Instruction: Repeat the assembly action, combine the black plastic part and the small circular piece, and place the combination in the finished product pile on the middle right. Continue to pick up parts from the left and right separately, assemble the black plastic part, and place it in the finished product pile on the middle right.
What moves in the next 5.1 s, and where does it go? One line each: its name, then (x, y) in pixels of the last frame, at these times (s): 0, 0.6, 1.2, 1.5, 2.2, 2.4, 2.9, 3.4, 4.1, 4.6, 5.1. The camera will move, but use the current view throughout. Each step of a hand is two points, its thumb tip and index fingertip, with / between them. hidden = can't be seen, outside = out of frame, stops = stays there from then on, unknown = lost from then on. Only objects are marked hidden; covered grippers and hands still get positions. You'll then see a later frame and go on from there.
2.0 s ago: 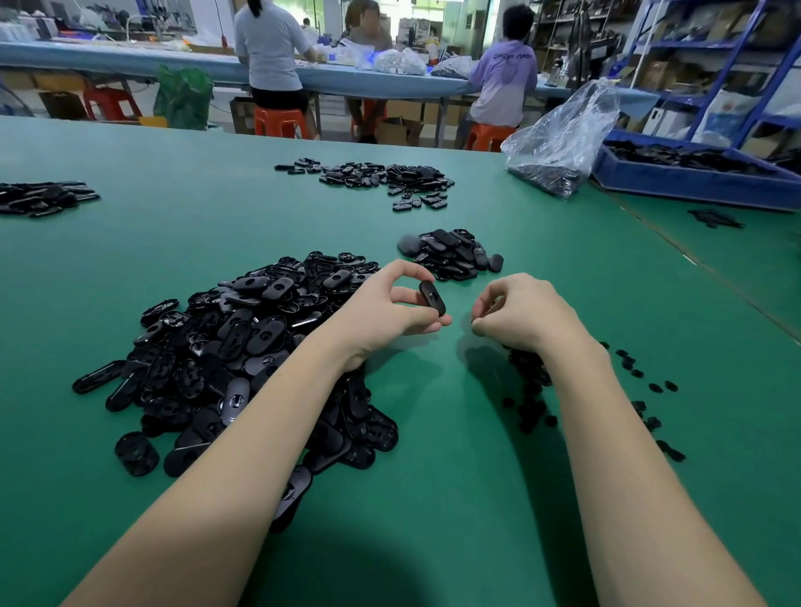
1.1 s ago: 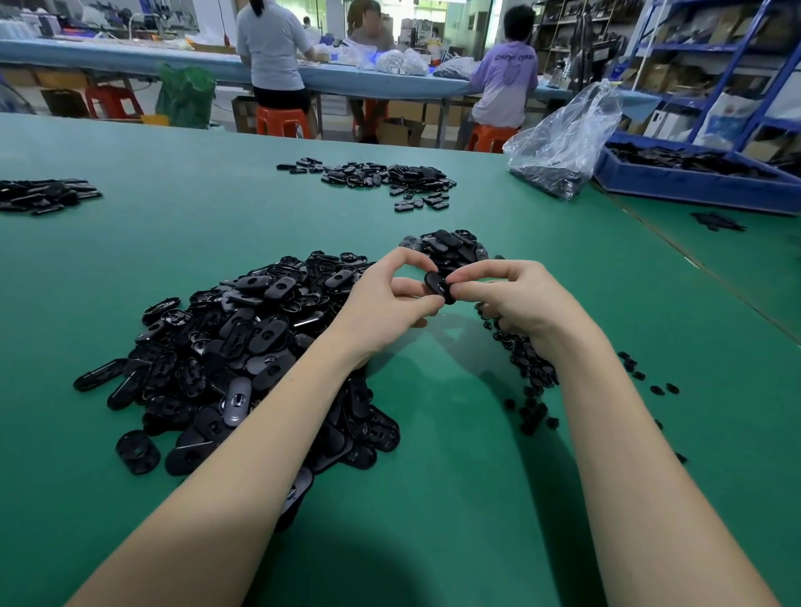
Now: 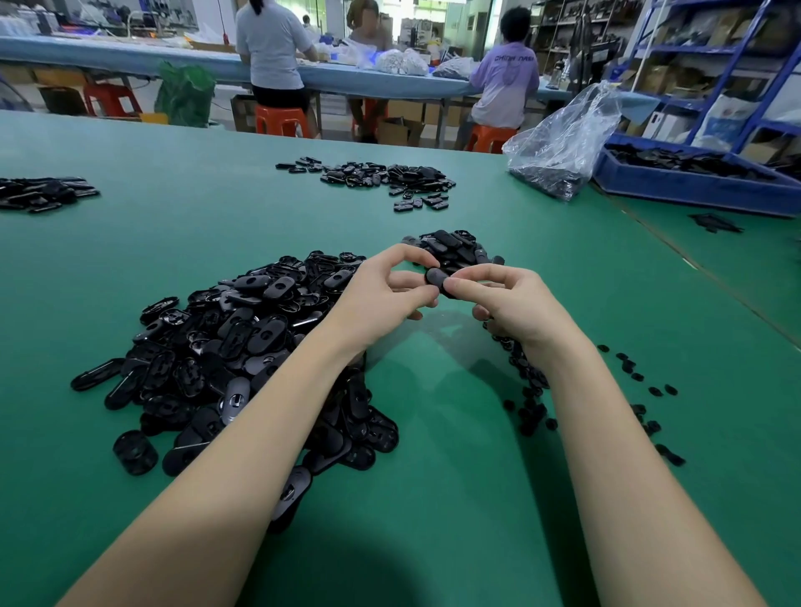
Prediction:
black oval plastic part: (439, 280) (432, 285) (432, 295) (430, 297) (425, 293) (445, 286) hidden hidden hidden hidden hidden
left hand: (433, 291)/(436, 270) (429, 298)/(426, 281) (432, 310)/(440, 296) (432, 310)/(437, 299) (419, 301)/(418, 285) (421, 291)/(417, 284) (432, 319)/(425, 315) (432, 322)/(426, 318) (394, 307)/(379, 278) (384, 277)/(381, 268) (354, 284)/(365, 267)
right hand: (441, 280)/(450, 285) (441, 291)/(446, 290) (441, 305)/(451, 308) (435, 305)/(451, 307) (432, 302)/(436, 287) (450, 293)/(455, 287) (469, 261)/(478, 260) (455, 287)/(454, 291) (442, 304)/(440, 312) (448, 305)/(445, 314) (449, 308)/(445, 316)

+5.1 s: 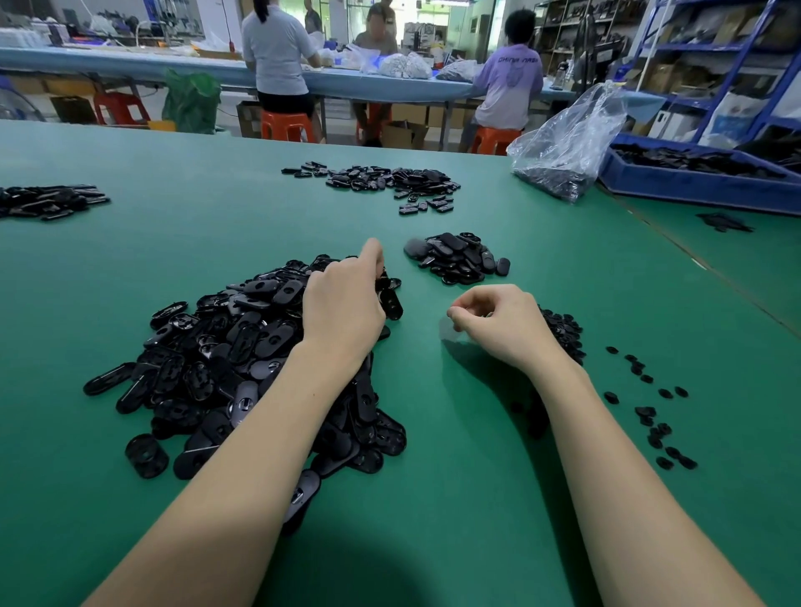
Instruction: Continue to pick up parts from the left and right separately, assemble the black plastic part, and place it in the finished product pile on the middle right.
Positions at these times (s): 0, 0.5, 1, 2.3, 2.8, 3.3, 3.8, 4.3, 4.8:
small black circular piece: hidden hidden (485, 311) (460, 287) (443, 300) (443, 300) hidden hidden hidden
left hand: (360, 287)/(371, 271) (431, 305)/(453, 304) (430, 309)/(441, 294) (437, 310)/(443, 290) (434, 309)/(438, 287) (434, 309)/(444, 288) (435, 303)/(447, 284) (436, 309)/(436, 296) (436, 317)/(434, 304)
right hand: (455, 310)/(451, 319) (503, 309)/(492, 304) (497, 311)/(488, 304) (460, 281)/(460, 278) (445, 304)/(448, 299) (443, 303)/(451, 295) (445, 300)/(456, 291) (439, 296)/(449, 302) (443, 307)/(449, 310)

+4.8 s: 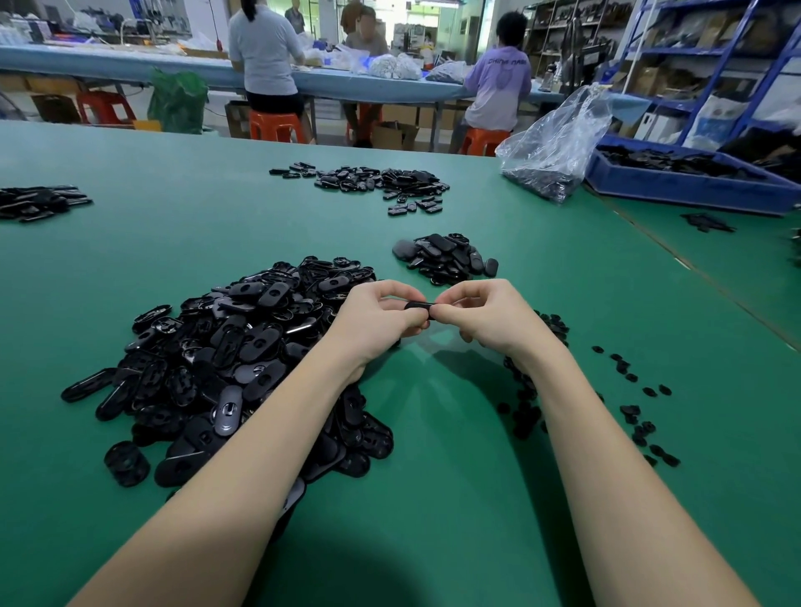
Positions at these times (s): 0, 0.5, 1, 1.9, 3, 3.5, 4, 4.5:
black oval plastic part: (419, 305) (420, 305) (419, 304) (455, 276) hidden hidden hidden hidden
black oval plastic part: hidden hidden hidden hidden (393, 330) (405, 321) (419, 311) (429, 307)
left hand: (424, 318)/(422, 306) (421, 313)/(419, 303) (419, 316)/(417, 304) (417, 302)/(413, 295) (388, 267)/(403, 280) (398, 318)/(411, 304) (408, 299)/(436, 289) (411, 311)/(428, 293)
right hand: (431, 309)/(436, 311) (429, 311)/(439, 312) (426, 309)/(437, 310) (458, 275)/(468, 278) (439, 309)/(437, 313) (429, 307)/(426, 314) (496, 306)/(491, 291) (491, 310)/(478, 307)

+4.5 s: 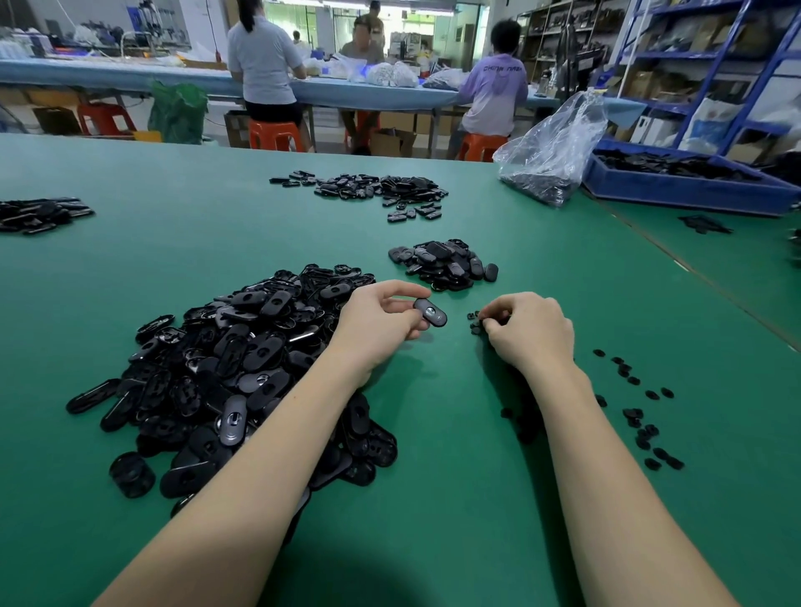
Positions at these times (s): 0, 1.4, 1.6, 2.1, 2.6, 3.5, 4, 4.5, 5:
black oval plastic part: (431, 313) (423, 292) (428, 294) (425, 291) (418, 296) (419, 304) (419, 302) (471, 270) hidden
small black circular piece: (481, 322) (431, 300) (433, 299) hidden hidden hidden hidden hidden hidden
left hand: (413, 318)/(429, 300) (416, 294)/(415, 279) (421, 296)/(420, 282) (417, 296)/(415, 282) (420, 305)/(418, 289) (422, 312)/(422, 300) (415, 308)/(413, 289) (438, 326)/(434, 329) (439, 328)/(435, 329)
right hand: (492, 315)/(479, 312) (434, 305)/(435, 302) (436, 300)/(439, 298) (429, 293)/(438, 292) (423, 300)/(432, 302) (425, 308)/(436, 308) (425, 312)/(430, 297) (477, 265)/(484, 266) (478, 260)/(481, 259)

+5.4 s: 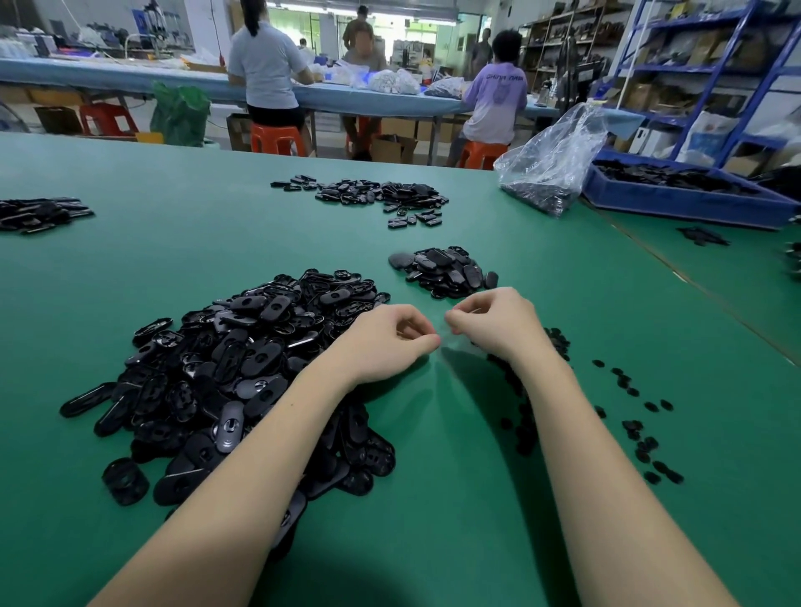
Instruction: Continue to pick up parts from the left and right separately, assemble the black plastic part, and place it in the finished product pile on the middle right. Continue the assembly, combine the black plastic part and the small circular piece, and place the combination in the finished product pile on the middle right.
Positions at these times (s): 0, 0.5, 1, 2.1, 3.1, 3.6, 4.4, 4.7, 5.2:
small black circular piece: hidden hidden hidden hidden hidden (472, 327) (445, 310) (439, 313) (434, 316)
left hand: (441, 338)/(436, 340) (401, 327)/(396, 303) (392, 320)/(387, 308) (357, 319)/(364, 308) (432, 338)/(438, 319) (423, 331)/(426, 311) (427, 323)/(423, 301) (429, 325)/(419, 303) (421, 324)/(433, 299)
right hand: (454, 316)/(451, 321) (443, 328)/(440, 336) (443, 321)/(440, 332) (434, 329)/(431, 339) (482, 335)/(477, 334) (475, 331)/(477, 331) (441, 317)/(446, 310) stops

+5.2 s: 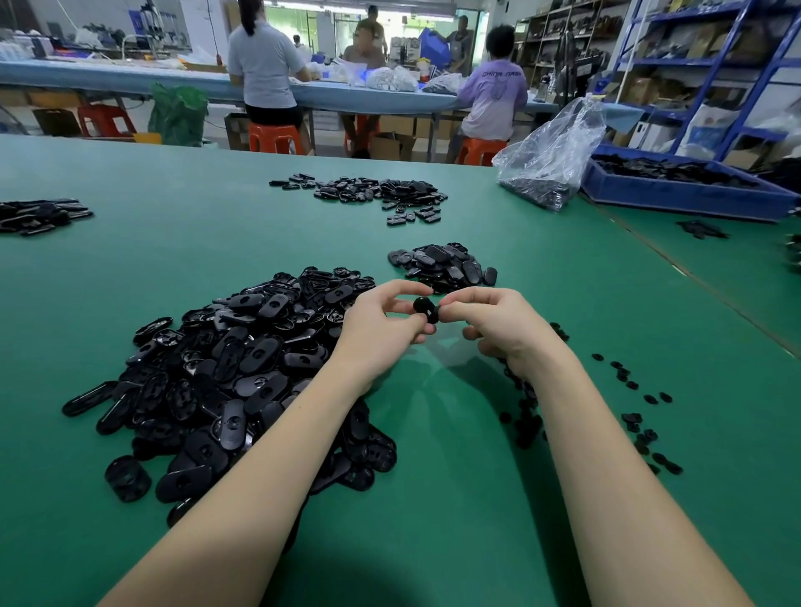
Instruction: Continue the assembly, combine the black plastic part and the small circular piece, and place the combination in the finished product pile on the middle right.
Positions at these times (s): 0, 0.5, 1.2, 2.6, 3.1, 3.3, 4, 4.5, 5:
black oval plastic part: (425, 309) (430, 309) (426, 309) (420, 300) (453, 268) hidden hidden hidden hidden
left hand: (420, 320)/(431, 295) (418, 302)/(428, 298) (409, 304)/(420, 297) (410, 305)/(405, 294) (437, 323)/(436, 326) (438, 321)/(437, 326) (398, 326)/(385, 314) (393, 327)/(393, 324) (400, 296)/(414, 297)
right hand: (439, 314)/(440, 309) (438, 321)/(438, 315) (428, 309)/(436, 312) (428, 307)/(433, 296) (453, 267)/(465, 270) (459, 261)/(468, 259) (440, 313)/(436, 319) (448, 308)/(442, 315) (499, 305)/(489, 308)

